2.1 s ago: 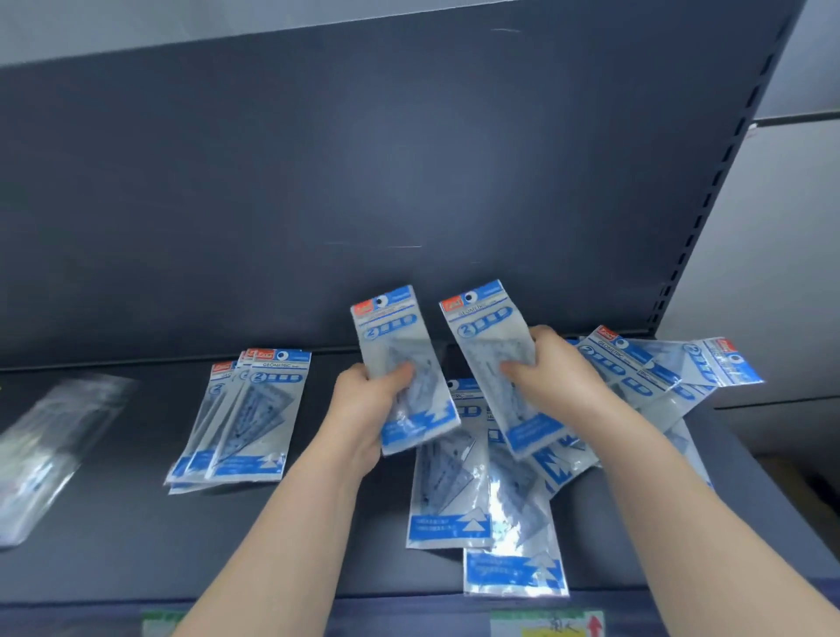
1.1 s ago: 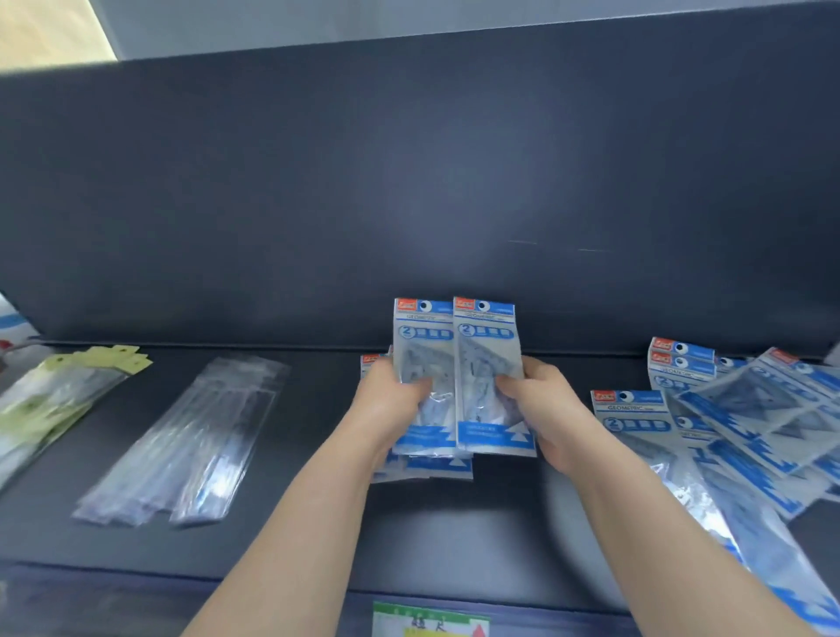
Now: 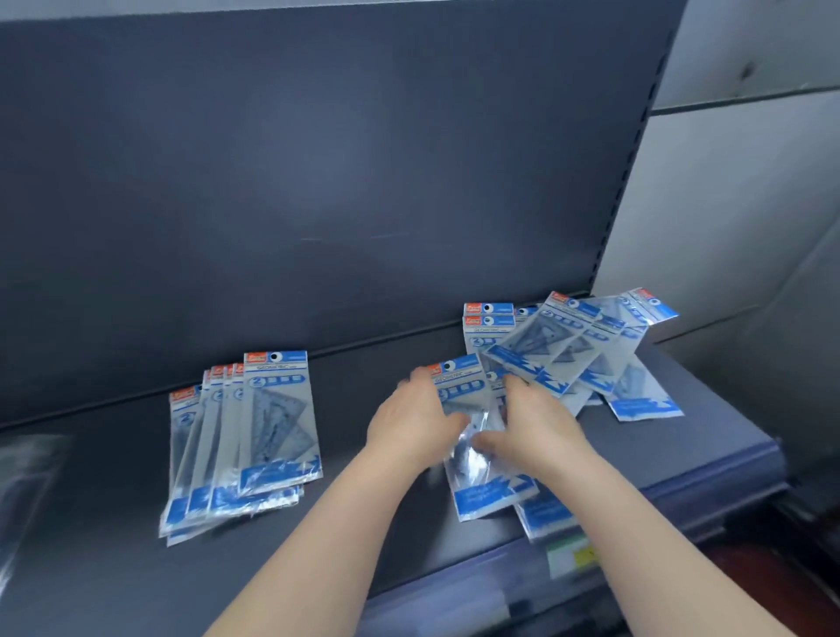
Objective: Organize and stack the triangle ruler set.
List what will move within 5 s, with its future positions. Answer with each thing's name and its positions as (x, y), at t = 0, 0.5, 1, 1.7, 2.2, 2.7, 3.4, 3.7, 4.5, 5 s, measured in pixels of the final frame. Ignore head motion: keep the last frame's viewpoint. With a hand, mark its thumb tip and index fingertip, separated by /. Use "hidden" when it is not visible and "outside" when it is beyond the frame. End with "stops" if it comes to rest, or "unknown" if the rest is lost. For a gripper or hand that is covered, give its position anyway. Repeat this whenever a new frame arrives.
blue triangle ruler pack: (475, 433) (487, 367) (464, 354) (460, 355) (313, 414) (272, 417) (272, 417) (272, 417) hidden hidden
blue triangle ruler pack: (545, 341) (545, 341) (543, 355) (544, 356) (383, 385) (319, 409) (328, 411) (328, 411) hidden hidden
blue triangle ruler pack: (541, 506) (541, 506) (541, 506) (541, 506) (541, 506) (541, 506) (509, 426) (503, 395) (337, 400) (322, 407)
blue triangle ruler pack: hidden hidden hidden hidden (569, 363) (569, 363) (573, 361) (572, 351) (416, 387) (352, 404)
left hand: (461, 413)/(439, 385) (478, 372)/(444, 372) (453, 349)/(450, 347) (453, 344)/(444, 342) (296, 404)/(262, 389) (338, 374)/(337, 360) (529, 419)/(463, 376) (495, 378)/(478, 385) (353, 419)/(332, 397) (342, 386)/(350, 370)
right hand: (472, 436)/(499, 399) (501, 358)/(493, 365) (537, 358)/(557, 364) (547, 360)/(555, 343) (390, 373)/(387, 363) (386, 403)/(386, 372) (554, 372)/(599, 338) (587, 342)/(591, 316) (438, 381)/(427, 347) (395, 391)/(397, 380)

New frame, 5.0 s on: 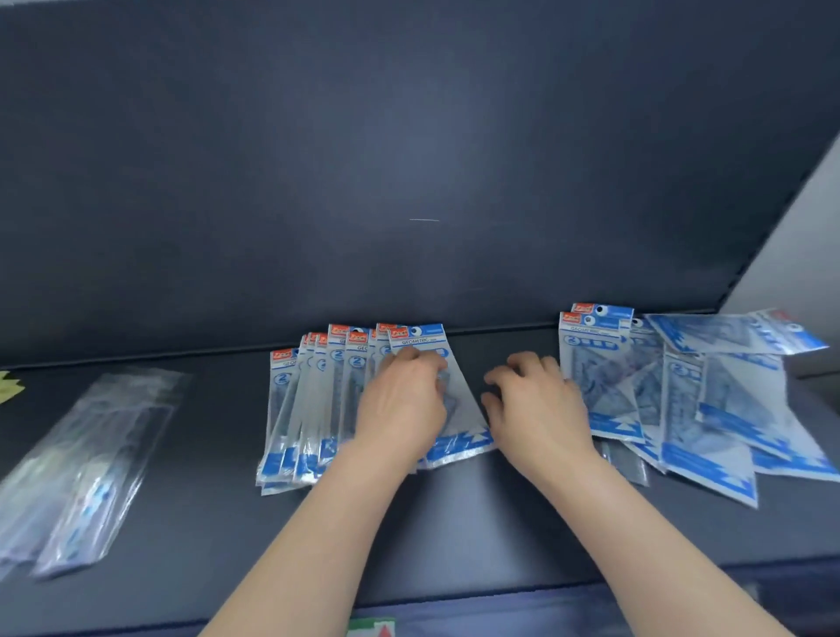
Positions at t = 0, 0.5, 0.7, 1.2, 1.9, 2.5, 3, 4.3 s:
blue triangle ruler pack: (732, 334) (732, 334) (723, 340) (657, 349) (641, 339) (585, 330) (437, 383) hidden
blue triangle ruler pack: hidden hidden hidden (792, 404) (808, 410) (754, 333) (504, 352) (451, 371)
left hand: (434, 375)/(443, 359) (634, 386)/(589, 347) (640, 376)/(616, 352) (698, 366)/(647, 351) (666, 342)/(660, 348) (624, 340)/(612, 329) (426, 388)/(397, 362) (676, 401)/(631, 376)
right hand: (488, 390)/(489, 377) (717, 382)/(717, 360) (701, 354)/(703, 328) (740, 396)/(728, 391) (774, 422)/(805, 382) (791, 332)/(763, 298) (522, 346)/(506, 320) (699, 405)/(669, 381)

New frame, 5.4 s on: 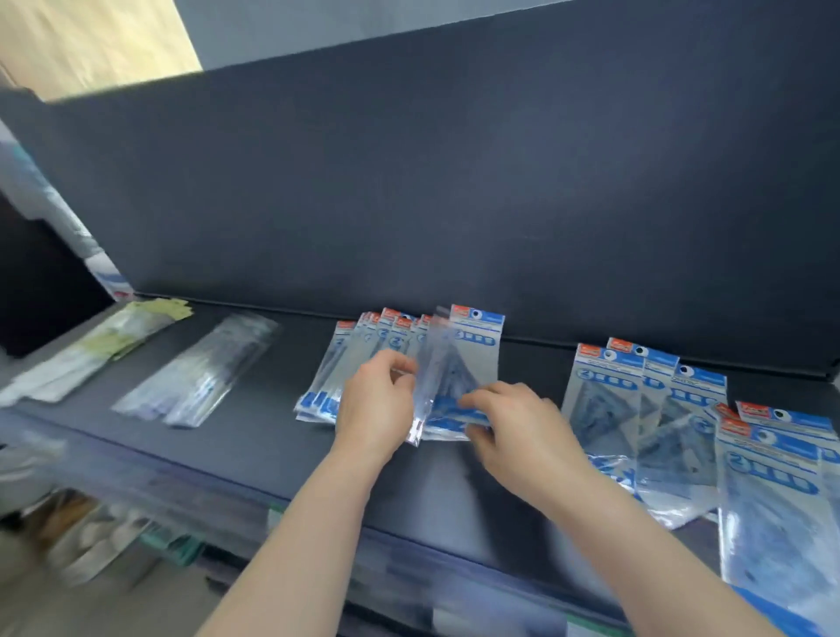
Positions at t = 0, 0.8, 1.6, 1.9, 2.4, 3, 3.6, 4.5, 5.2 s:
clear straight ruler pack: (430, 374) (192, 371) hidden hidden hidden hidden hidden hidden hidden
blue triangle ruler pack: (601, 410) (601, 410) (601, 410) (601, 409) (596, 408) (476, 379) (460, 371) (436, 359) (436, 359)
blue triangle ruler pack: (774, 525) (774, 525) (774, 525) (776, 534) (702, 438) (539, 378) (467, 363) (469, 369) (469, 369)
blue triangle ruler pack: hidden hidden hidden hidden hidden (618, 397) (618, 397) (614, 406) (689, 395)
blue triangle ruler pack: (823, 514) (823, 514) (823, 514) (823, 514) (823, 514) (823, 514) (823, 514) (823, 514) (813, 539)
blue triangle ruler pack: hidden hidden hidden hidden hidden (688, 451) (704, 481) (730, 531) (751, 521)
left hand: (400, 376)/(416, 367) (269, 353)/(279, 346) (614, 457)/(567, 391) (625, 443)/(558, 392) (590, 458)/(545, 399) (464, 395)/(429, 353) (497, 380)/(499, 365) (591, 443)/(564, 417) (702, 403)/(680, 414)
right hand: (466, 415)/(452, 391) (297, 393)/(291, 371) (681, 521)/(788, 494) (712, 565)/outside (731, 444)/(733, 395) (540, 378)/(554, 347) (584, 423)/(579, 406) (696, 487)/(683, 459) (779, 545)/outside

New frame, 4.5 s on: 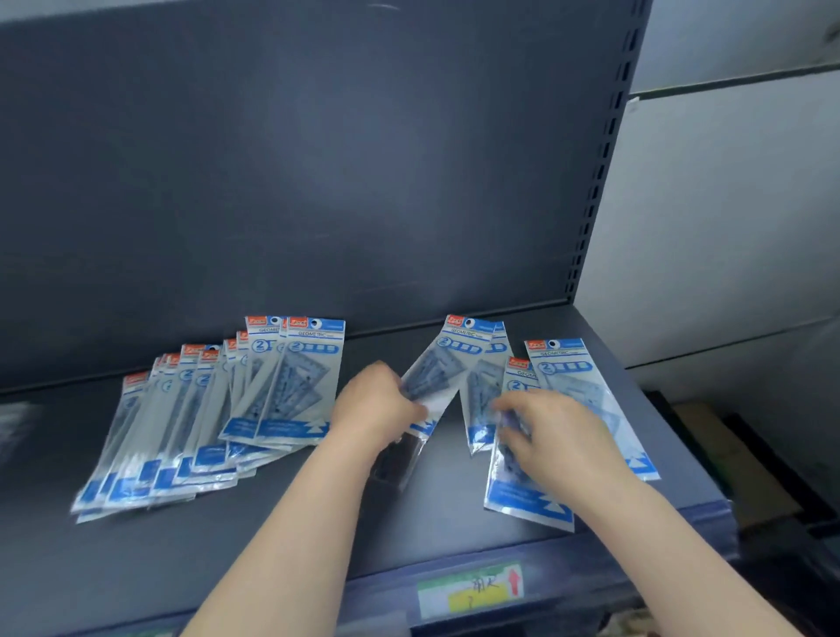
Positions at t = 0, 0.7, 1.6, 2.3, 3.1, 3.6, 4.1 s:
blue triangle ruler pack: (440, 372) (489, 344) (285, 377) stops
blue triangle ruler pack: (591, 405) (588, 423) (335, 373) stops
clear straight ruler pack: (409, 447) (409, 447) (409, 447) (411, 415) (2, 493) outside outside
blue triangle ruler pack: (528, 447) (538, 433) stops
left hand: (425, 413)/(399, 397) (494, 350)/(484, 363) (274, 378)/(290, 368) (426, 424)/(396, 400) outside (81, 430)/(100, 411) (428, 409)/(455, 394)
right hand: (503, 420)/(492, 400) (562, 441)/(599, 388) (334, 356)/(352, 338) (474, 404)/(467, 387) (83, 490)/(72, 480) (152, 490)/(129, 482) (496, 439)/(513, 414)

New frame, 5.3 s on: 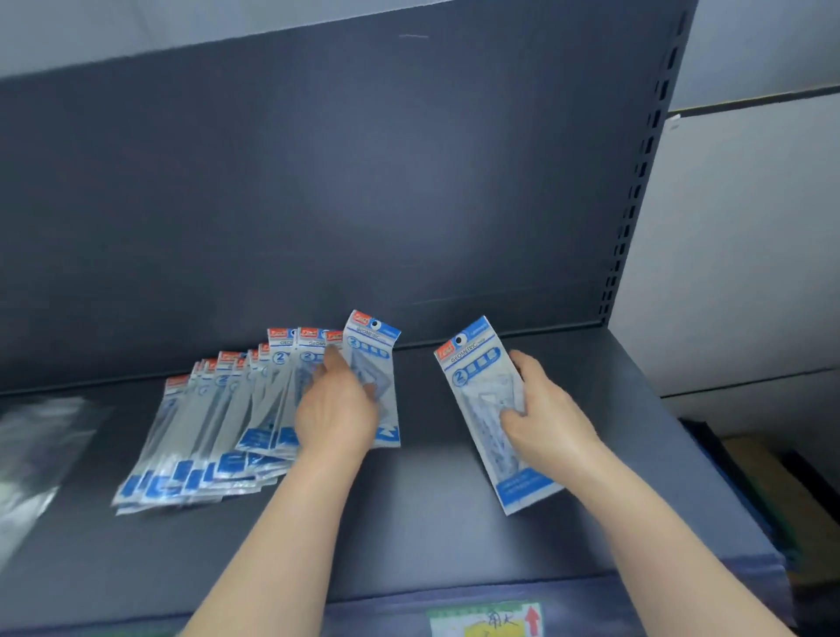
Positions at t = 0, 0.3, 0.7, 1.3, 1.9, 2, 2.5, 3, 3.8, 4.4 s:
blue triangle ruler pack: (371, 378) (342, 388) hidden hidden hidden hidden hidden hidden hidden hidden
blue triangle ruler pack: (496, 414) (370, 394) (321, 388) (466, 386) (516, 399) (516, 399) (505, 385) (386, 413) (303, 419) hidden
bundle of triangle ruler packs: hidden hidden (281, 395) (431, 380) (477, 385) (477, 385) (464, 381) (372, 399) (305, 407) (428, 343)
bundle of triangle ruler packs: (210, 431) (210, 431) (209, 429) (368, 412) (400, 391) (400, 391) (393, 413) (292, 405) (235, 416) (258, 420)
left hand: (362, 380)/(330, 348) (282, 397)/(277, 375) (216, 406)/(188, 397) (417, 396)/(380, 370) (292, 416)/(289, 397) (273, 422)/(267, 406) (432, 392)/(404, 349) (334, 438)/(362, 389) (329, 411)/(282, 385) (426, 397)/(425, 348)
right hand: (513, 406)/(501, 352) (377, 411)/(376, 370) (296, 413)/(317, 377) (442, 407)/(459, 372) (331, 419)/(327, 389) (305, 426)/(300, 400) (496, 396)/(496, 372) (420, 428)/(389, 402) (328, 460)/(334, 421) (436, 376)/(439, 335)

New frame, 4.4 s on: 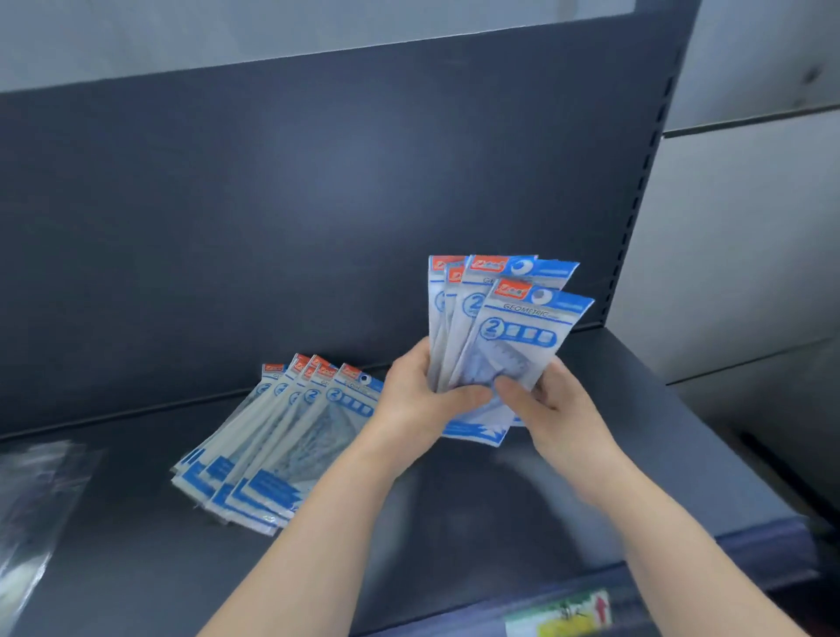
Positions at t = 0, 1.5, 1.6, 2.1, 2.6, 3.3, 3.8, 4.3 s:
bundle of triangle ruler packs: (492, 348) (530, 413) (536, 407) (542, 404) (529, 374) (517, 389) (528, 391) (528, 391)
left hand: (483, 402)/(476, 355) (494, 417)/(494, 377) (503, 433)/(501, 366) (503, 412)/(503, 370) (511, 405)/(505, 315) (532, 438)/(504, 378) (364, 418)/(339, 377) (303, 443)/(263, 424)
right hand: (495, 380)/(492, 341) (551, 416)/(545, 383) (553, 417)/(543, 364) (566, 401)/(558, 372) (538, 396)/(543, 316) (542, 420)/(524, 372) (432, 438)/(413, 397) (314, 495)/(313, 466)

